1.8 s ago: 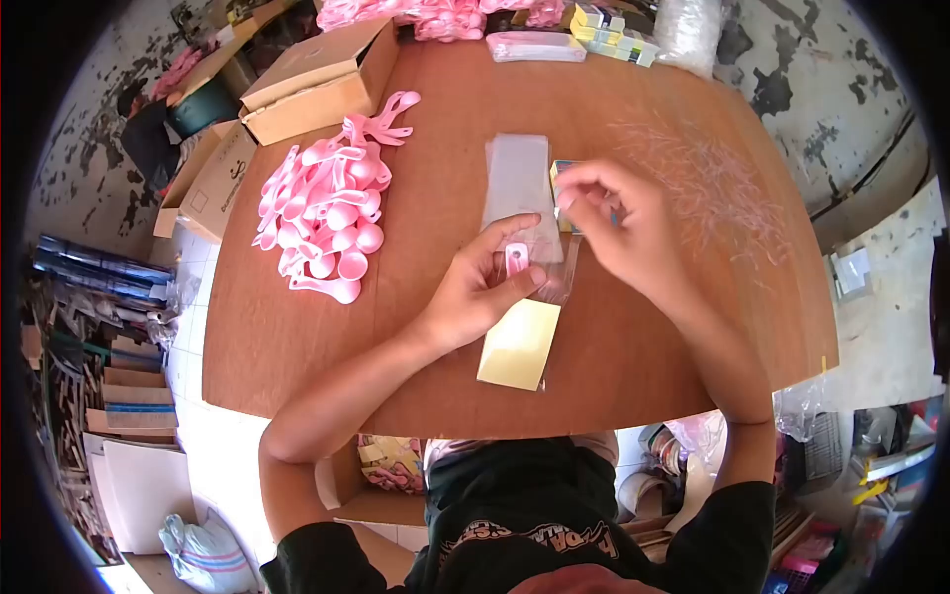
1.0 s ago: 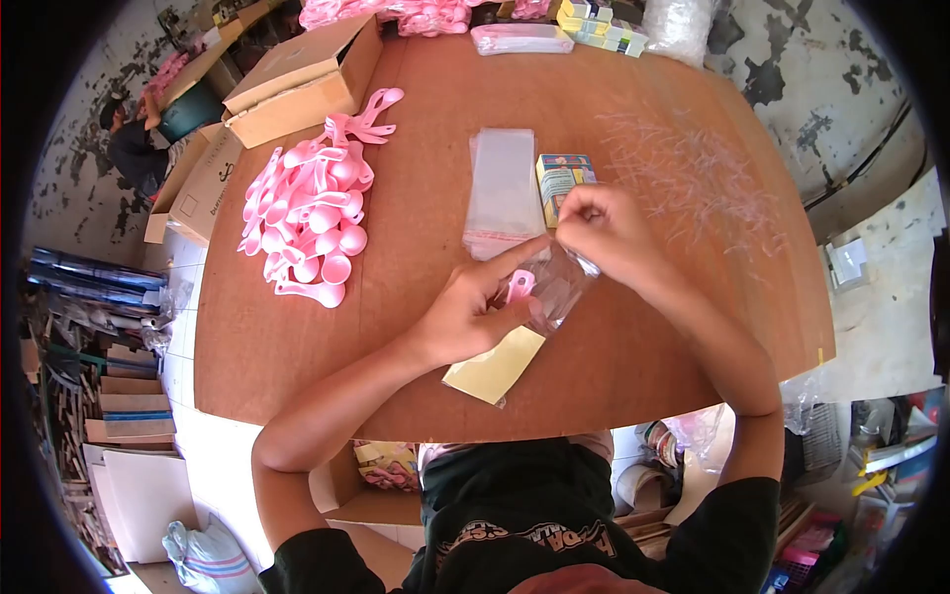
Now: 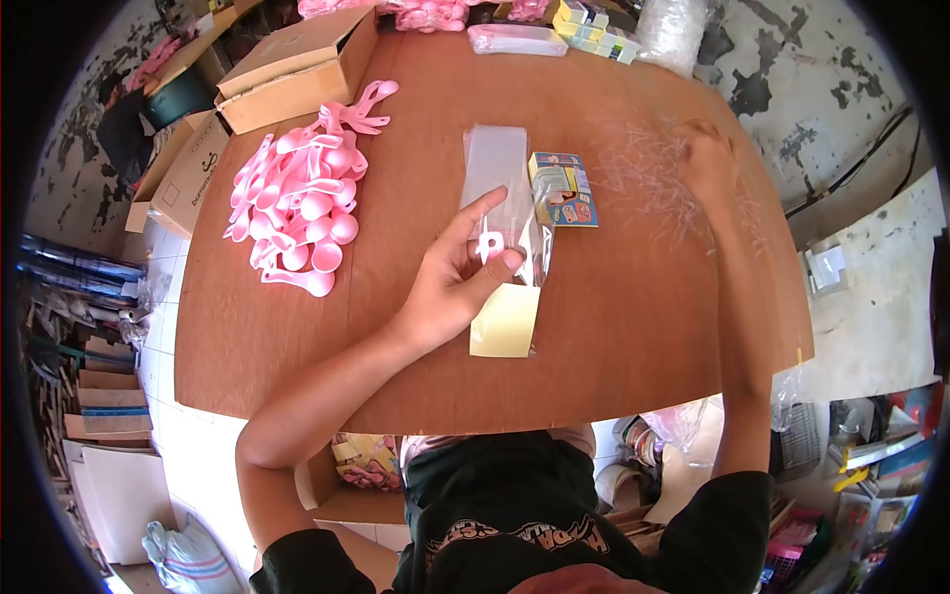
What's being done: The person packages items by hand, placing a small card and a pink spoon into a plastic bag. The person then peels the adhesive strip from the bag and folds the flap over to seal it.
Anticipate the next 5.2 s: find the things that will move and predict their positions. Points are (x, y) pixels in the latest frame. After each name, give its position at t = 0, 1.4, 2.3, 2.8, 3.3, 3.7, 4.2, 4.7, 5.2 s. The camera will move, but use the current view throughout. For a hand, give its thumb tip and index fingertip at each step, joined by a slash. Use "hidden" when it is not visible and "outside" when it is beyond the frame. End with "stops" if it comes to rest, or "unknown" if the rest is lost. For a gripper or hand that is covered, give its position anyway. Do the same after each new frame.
clear bag with card and pink spoon: (508, 290) (540, 279) (538, 298) (536, 294) hidden hidden hidden hidden hidden
left hand: (518, 260)/(505, 197) (525, 272)/(523, 229) (501, 254)/(523, 248) (518, 268)/(520, 254) (405, 496)/(441, 450) (500, 384)/(518, 354) (538, 317)/(547, 310) (481, 242)/(477, 201) (459, 195)/(497, 199)
right hand: (689, 152)/(687, 141) (566, 241)/(552, 239) (571, 253)/(561, 250) (565, 270)/(558, 255) (564, 260)/(561, 242) (505, 216)/(504, 216) (500, 210)/(501, 210) (511, 185)/(507, 189) (512, 224)/(507, 219)

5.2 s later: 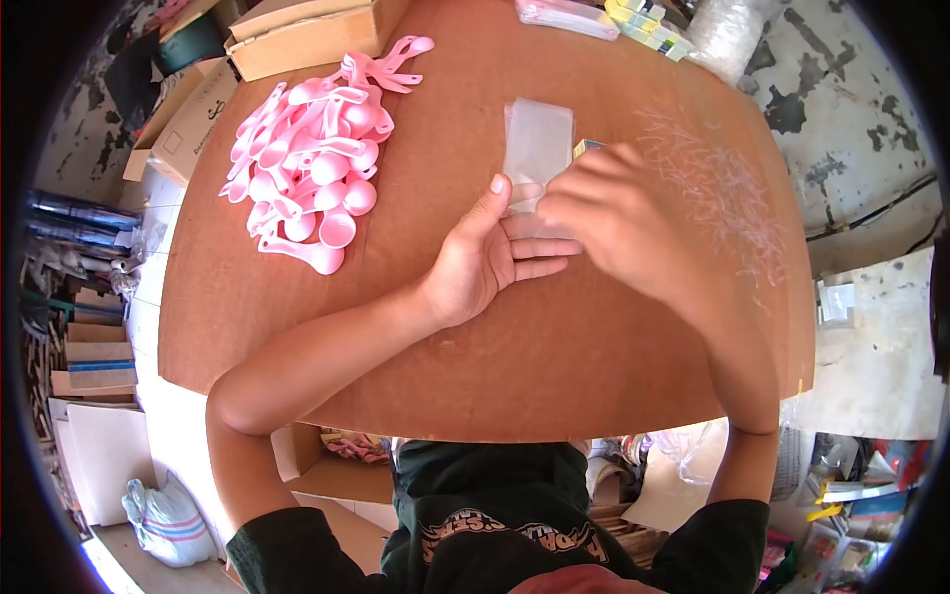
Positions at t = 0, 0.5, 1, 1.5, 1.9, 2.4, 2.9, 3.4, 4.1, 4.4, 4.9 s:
clear plastic bag: (536, 175) (506, 197) (507, 197) (481, 173) (460, 163) (458, 167) (477, 175) (506, 207) (528, 218) (519, 208) (541, 230)
blue printed card with yellow back: (623, 186) (610, 187) (610, 186) (631, 181) (607, 199) (564, 230) (546, 234) (536, 223) (540, 221) (524, 207) (552, 235)
left hand: (514, 181)/(551, 190) (533, 212)/(544, 192) (535, 214)/(543, 191) (522, 197)/(533, 175) (509, 183)/(518, 165) (502, 182)/(514, 165) (541, 216)/(559, 197) (541, 209)/(569, 210) (547, 218)/(569, 217) (506, 186)/(534, 187) (549, 217)/(572, 208)
right hand: (570, 224)/(566, 218) (631, 235)/(628, 213) (636, 231)/(637, 222) (669, 193)/(666, 180) (632, 225)/(629, 208) (585, 255)/(581, 250) (573, 255)/(570, 254) (575, 260)/(569, 252) (579, 261)/(571, 254) (603, 257)/(586, 252) (577, 269)/(566, 256)

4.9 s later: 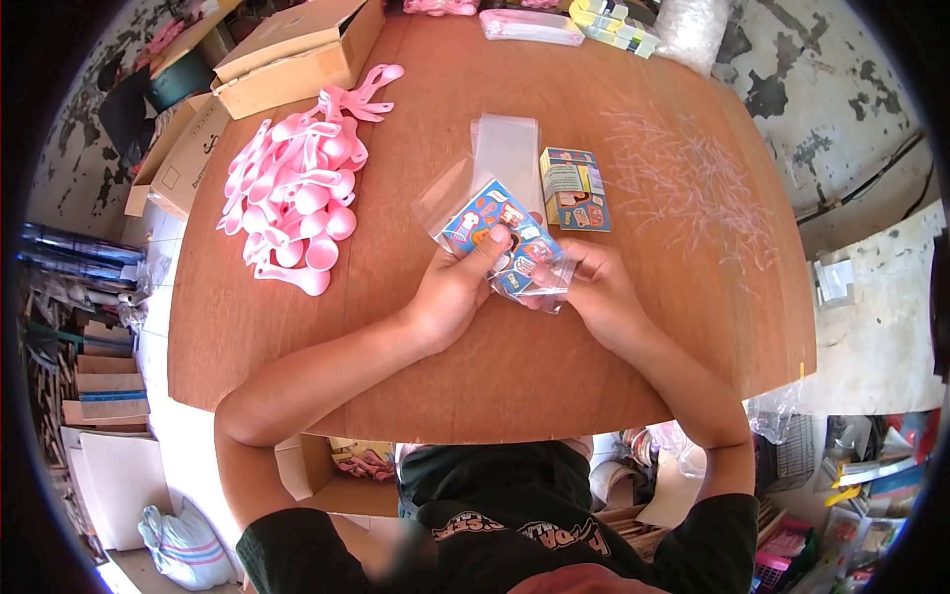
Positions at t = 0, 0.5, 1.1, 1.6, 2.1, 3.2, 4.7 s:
clear plastic bag: (496, 238) (479, 221) (497, 231) (505, 241) (501, 247) (480, 258) (439, 221)
blue printed card with yellow back: (503, 241) (498, 230) (509, 235) (512, 245) (505, 250) (465, 214) (408, 178)
left hand: (500, 225)/(528, 214) (469, 205)/(490, 189) (485, 216)/(507, 212) (484, 217)/(504, 197) (495, 224)/(513, 207) (470, 202)/(486, 189) (406, 150)/(424, 151)
right hand: (536, 271)/(527, 260) (545, 264)/(537, 258) (549, 258)/(539, 246) (551, 259)/(545, 257) (538, 267)/(532, 268) (396, 113)/(401, 99) (619, 274)/(614, 255)

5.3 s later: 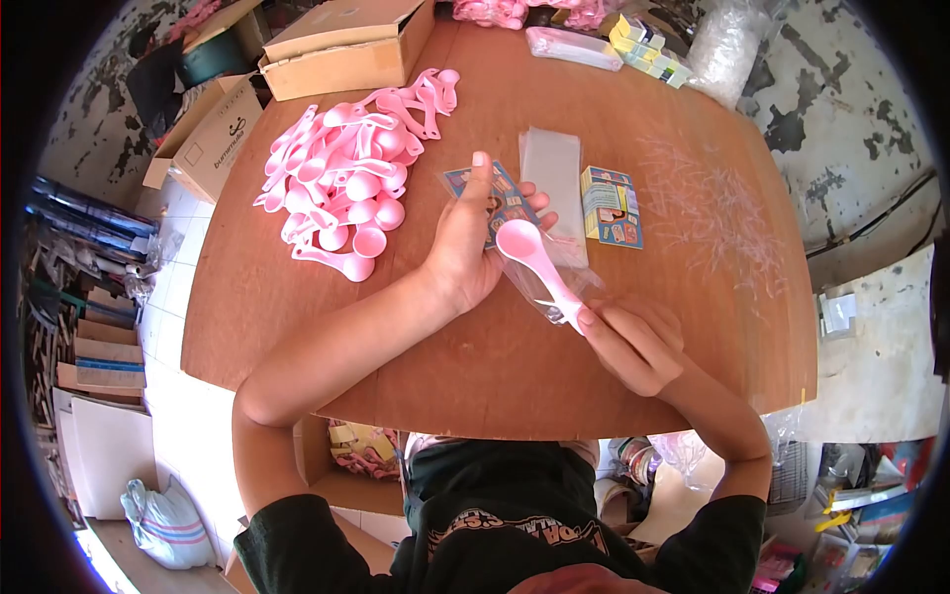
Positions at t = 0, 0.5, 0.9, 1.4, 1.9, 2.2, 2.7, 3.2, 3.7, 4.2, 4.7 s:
clear plastic bag: (520, 241) (620, 220) (625, 245) (593, 332) (592, 354) (615, 319) (589, 283) (582, 250) (592, 268) (589, 289) (594, 292)
blue printed card with yellow back: (491, 200) (577, 210) (625, 285) (569, 370) (564, 384) (589, 357) (576, 308) (594, 283) (581, 299) (586, 309) (592, 308)
pink plastic spoon: (540, 270) (639, 223) (616, 253) (591, 323) (595, 317) (598, 313) (574, 272) (573, 247) (579, 249) (582, 252) (587, 252)
left hand: (474, 154)/(524, 189) (485, 165)/(498, 178) (592, 231)/(588, 171) (607, 285)/(624, 255) (604, 313)/(630, 284) (604, 283)/(625, 237) (590, 232)/(595, 222) (600, 240)/(590, 172) (591, 266)/(599, 220) (577, 236)/(590, 229) (563, 236)/(584, 246)
right hand: (596, 317)/(589, 313) (703, 245)/(694, 229) (664, 199)/(653, 198) (640, 264)/(644, 247) (646, 284)/(659, 281) (719, 227)/(716, 228) (734, 202)/(733, 181) (609, 238)/(604, 220) (620, 244)/(608, 231) (627, 245)/(614, 236) (635, 254)/(619, 248)

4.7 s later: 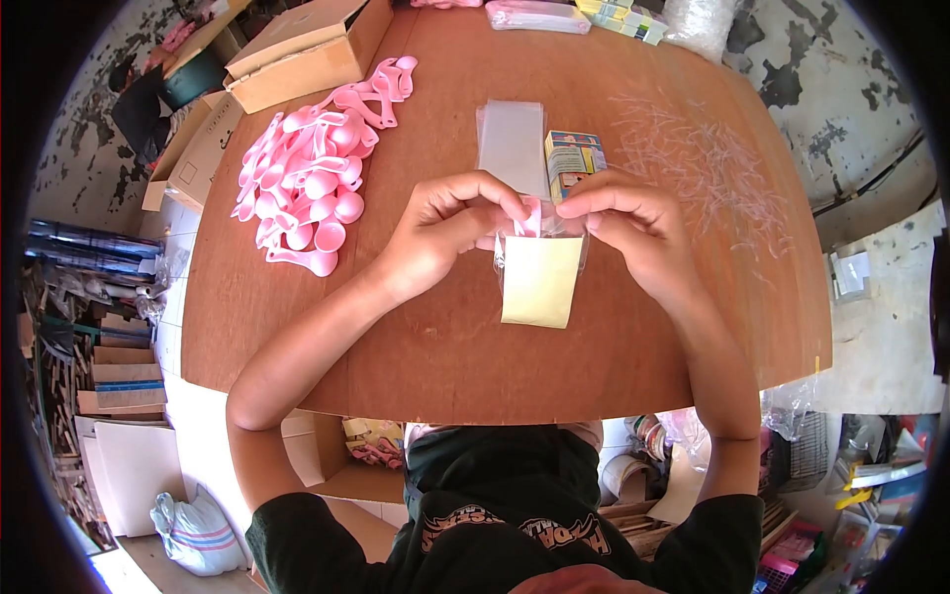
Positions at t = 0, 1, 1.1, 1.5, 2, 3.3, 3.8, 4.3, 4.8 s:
clear plastic bag: hidden (509, 162) (509, 162) (508, 167) (499, 165) (442, 195) (430, 192) (421, 185) (417, 184)
blue printed card with yellow back: (577, 162) (577, 162) (577, 162) (577, 162) hidden (579, 238) (550, 236) (536, 243) (535, 231)
left hand: (498, 206)/(522, 213) (504, 372)/(522, 358) (530, 310)/(548, 292) (462, 220)/(469, 199) (476, 213)/(476, 201) (484, 205)/(500, 186) (477, 197)/(488, 179) (476, 192)/(485, 177) (470, 189)/(486, 177)
right hand: (587, 216)/(565, 211) (521, 198)/(522, 191) (521, 190)/(522, 188) (518, 190)/(515, 182) (524, 164)/(523, 164) (623, 241)/(620, 230) (572, 260)/(573, 255) (557, 275)/(561, 268) (553, 256)/(558, 256)

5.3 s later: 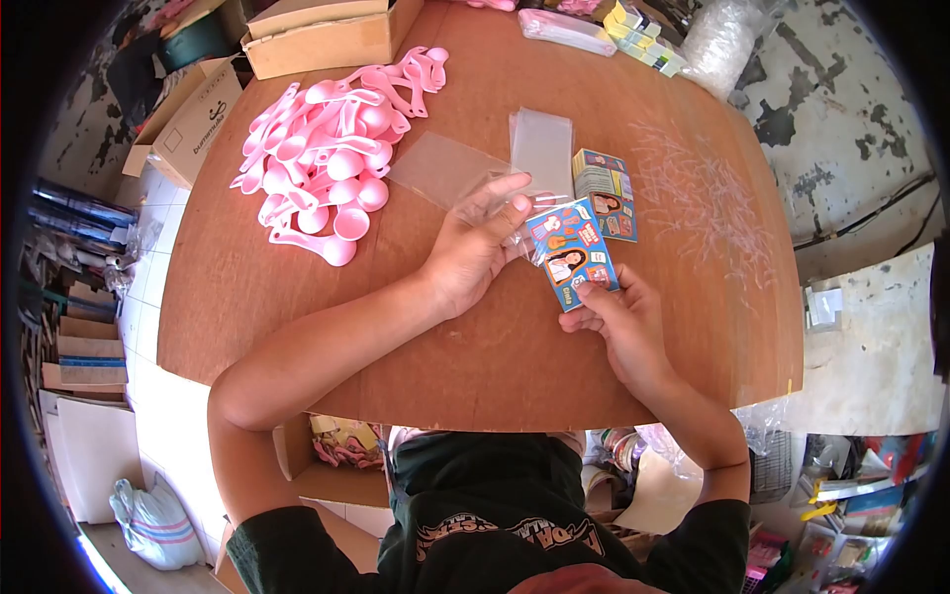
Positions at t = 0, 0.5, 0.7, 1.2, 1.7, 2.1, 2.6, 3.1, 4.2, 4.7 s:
clear plastic bag: (466, 184) (470, 182) (468, 184) (466, 181) (488, 190) (506, 209) (527, 228) (530, 229) (544, 247) (503, 224)
blue printed card with yellow back: (573, 254) (556, 252) (567, 246) (566, 239) (548, 242) (536, 231) (539, 233) (542, 240) (535, 229) (486, 185)
left hand: (524, 195)/(529, 180) (535, 208)/(537, 185) (514, 189)/(521, 175) (517, 188)/(521, 176) (552, 224)/(555, 208) (524, 197)/(539, 200) (544, 214)/(557, 210) (550, 230)/(568, 225) (555, 249)/(571, 236) (504, 194)/(520, 173)
right hand: (585, 282)/(585, 280) (570, 280)/(571, 278) (585, 274)/(584, 271) (582, 266)/(582, 264) (568, 269)/(567, 268) (573, 274)/(561, 260) (572, 276)/(568, 273) (572, 273)/(562, 261) (579, 274)/(586, 262) (511, 136)/(512, 124)

